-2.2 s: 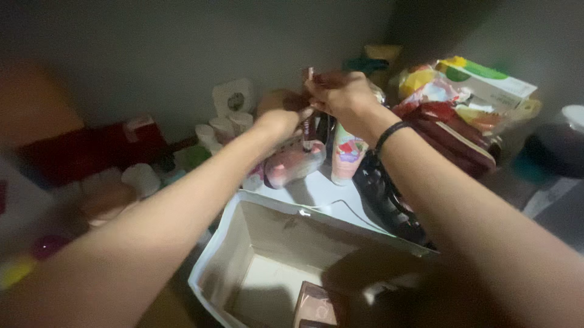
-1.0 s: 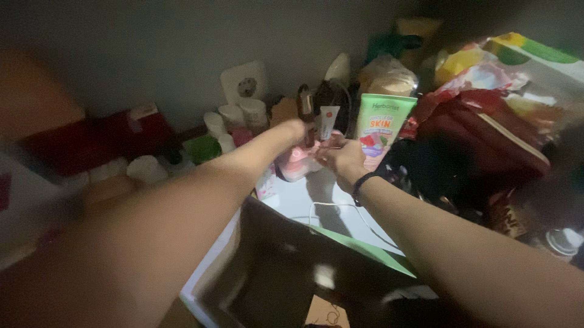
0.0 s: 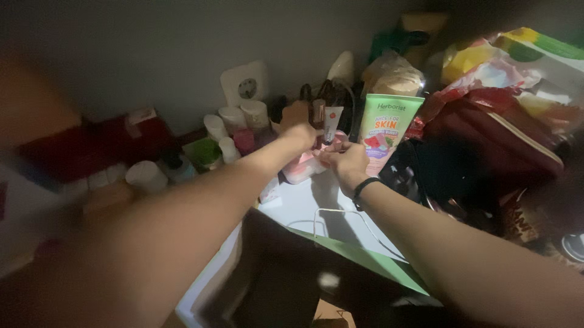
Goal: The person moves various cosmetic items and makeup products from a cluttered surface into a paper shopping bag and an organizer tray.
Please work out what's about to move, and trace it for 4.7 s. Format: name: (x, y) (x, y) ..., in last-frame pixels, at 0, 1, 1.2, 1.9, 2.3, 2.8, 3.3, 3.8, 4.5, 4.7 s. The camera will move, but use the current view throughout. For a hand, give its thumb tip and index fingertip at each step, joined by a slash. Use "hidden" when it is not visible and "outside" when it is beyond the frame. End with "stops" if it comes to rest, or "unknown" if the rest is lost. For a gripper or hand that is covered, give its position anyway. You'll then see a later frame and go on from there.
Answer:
pink and clear organizer tray: (310, 162) (311, 162) (312, 162) (311, 161) (311, 163) (311, 164) (309, 164) (308, 164) (307, 169) (313, 175)
left hand: (322, 131)/(309, 116) (313, 125)/(308, 116) (323, 131)/(311, 115) (323, 129)/(309, 118) (311, 130)/(310, 121) (313, 128)/(311, 123) (325, 139)/(313, 128) (324, 133)/(313, 125) (319, 149)/(307, 136) (323, 151)/(308, 136)
right hand: (317, 153)/(327, 153) (318, 155)/(326, 154) (318, 153)/(326, 151) (319, 153)/(328, 152) (317, 154)/(327, 153) (330, 142)/(341, 138) (338, 132)/(338, 132) (336, 124)/(334, 126) (333, 144)/(331, 153) (343, 138)/(339, 156)

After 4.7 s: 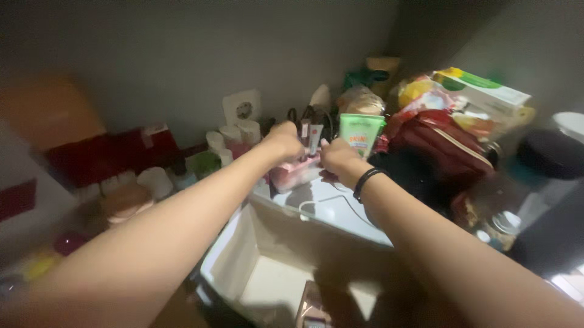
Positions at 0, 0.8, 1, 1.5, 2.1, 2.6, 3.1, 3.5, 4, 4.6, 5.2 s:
pink lip gloss with silver cap: hidden hidden hidden outside outside outside outside outside outside (340, 290) (308, 131)
light green paper shopping bag: (315, 269) outside outside outside outside outside (346, 290) (308, 265) stops
left hand: (307, 153)/(295, 143) outside/(274, 308) outside outside outside/(290, 312) outside/(286, 317) (297, 311)/(299, 267) (329, 307)/(338, 292) (326, 255)/(337, 242) (311, 228)/(324, 212) (306, 117)/(306, 128)
right hand: (323, 143)/(320, 158) (341, 288)/(359, 294) outside outside outside outside outside outside outside outside/(342, 316) (329, 158)/(326, 144)

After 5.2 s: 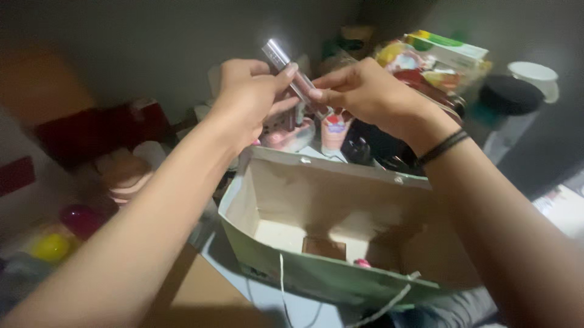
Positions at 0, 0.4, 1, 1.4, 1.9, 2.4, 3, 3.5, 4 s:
pink lip gloss with silver cap: (295, 77) (272, 87) (281, 110) (279, 108) (281, 108) stops
left hand: (292, 67)/(292, 79) (273, 89)/(261, 96) (275, 114)/(266, 105) (282, 107)/(272, 101) (284, 108)/(273, 103) (285, 107)/(273, 100) (285, 123)/(275, 122) (280, 137)/(271, 131) (291, 120)/(283, 119)
right hand: (314, 99)/(310, 92) (309, 117)/(304, 113) (295, 133)/(298, 130) (291, 131)/(295, 130) (291, 132)/(296, 133) (291, 132)/(296, 133) (292, 132)/(297, 131) (298, 134)/(297, 132) (311, 106)/(320, 118)

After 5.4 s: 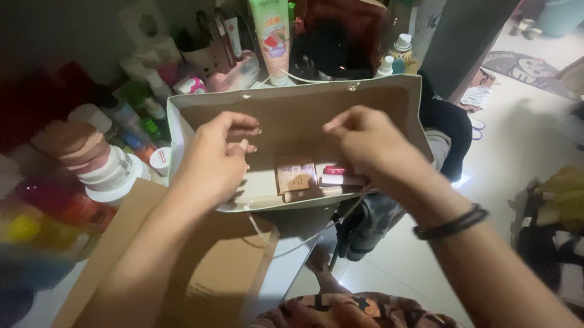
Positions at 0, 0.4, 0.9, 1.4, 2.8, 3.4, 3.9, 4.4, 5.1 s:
beige concealer tube: (310, 193) (310, 193) (310, 193) (310, 198) (247, 84) outside outside (204, 36) (204, 31)
light green paper shopping bag: (297, 153) (296, 152) (303, 157) (306, 171) (260, 136) stops
left hand: (238, 147)/(252, 127) (283, 187)/(260, 130) (304, 213)/(271, 141) (301, 211)/(274, 149) (275, 107)/(266, 102) outside outside (202, 42)/(198, 45) (206, 31)/(198, 30)
right hand: (332, 132)/(332, 132) (361, 113)/(355, 119) (307, 163)/(309, 162) (302, 203)/(293, 192) (278, 111)/(259, 98) outside (240, 14)/(236, 10) (231, 73)/(233, 69) (229, 73)/(230, 73)

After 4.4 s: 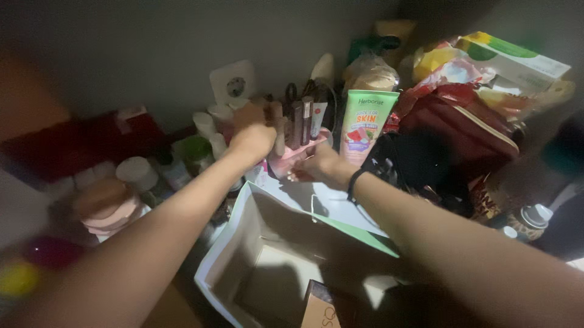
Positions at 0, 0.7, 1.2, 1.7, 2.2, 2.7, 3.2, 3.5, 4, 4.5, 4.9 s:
left hand: (275, 124)/(271, 124) (283, 118)/(275, 114) (277, 127)/(277, 114) (280, 130)/(277, 116) (284, 133)/(276, 117) (289, 144)/(266, 106) (288, 146)/(264, 105) (288, 150)/(265, 106) (300, 133)/(276, 109) (311, 115)/(295, 111) (309, 113)/(295, 109)

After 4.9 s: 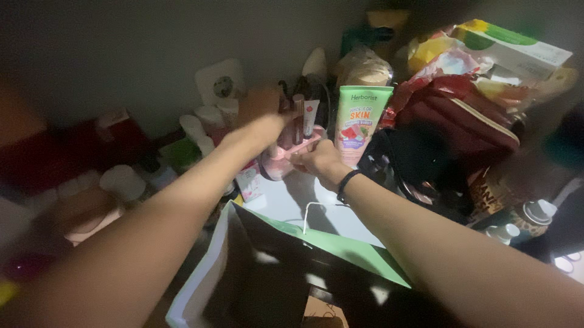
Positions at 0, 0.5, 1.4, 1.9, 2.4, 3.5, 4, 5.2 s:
light green paper shopping bag: (292, 278) (292, 278) (292, 278) (292, 278) (292, 278) (292, 278) (292, 278) (365, 314)
pink and clear organizer tray: (292, 155) (294, 155) (293, 155) (294, 155) (291, 164) (302, 204) stops
left hand: (299, 113)/(284, 109) (295, 116)/(278, 113) (293, 120)/(276, 113) (293, 134)/(277, 93) (290, 160)/(260, 96) (300, 290)/(287, 274) outside outside
right hand: (291, 157)/(297, 160) (293, 158)/(298, 155) (293, 158)/(298, 153) (291, 160)/(299, 151) (292, 166)/(307, 149) (380, 272)/(393, 250) outside outside

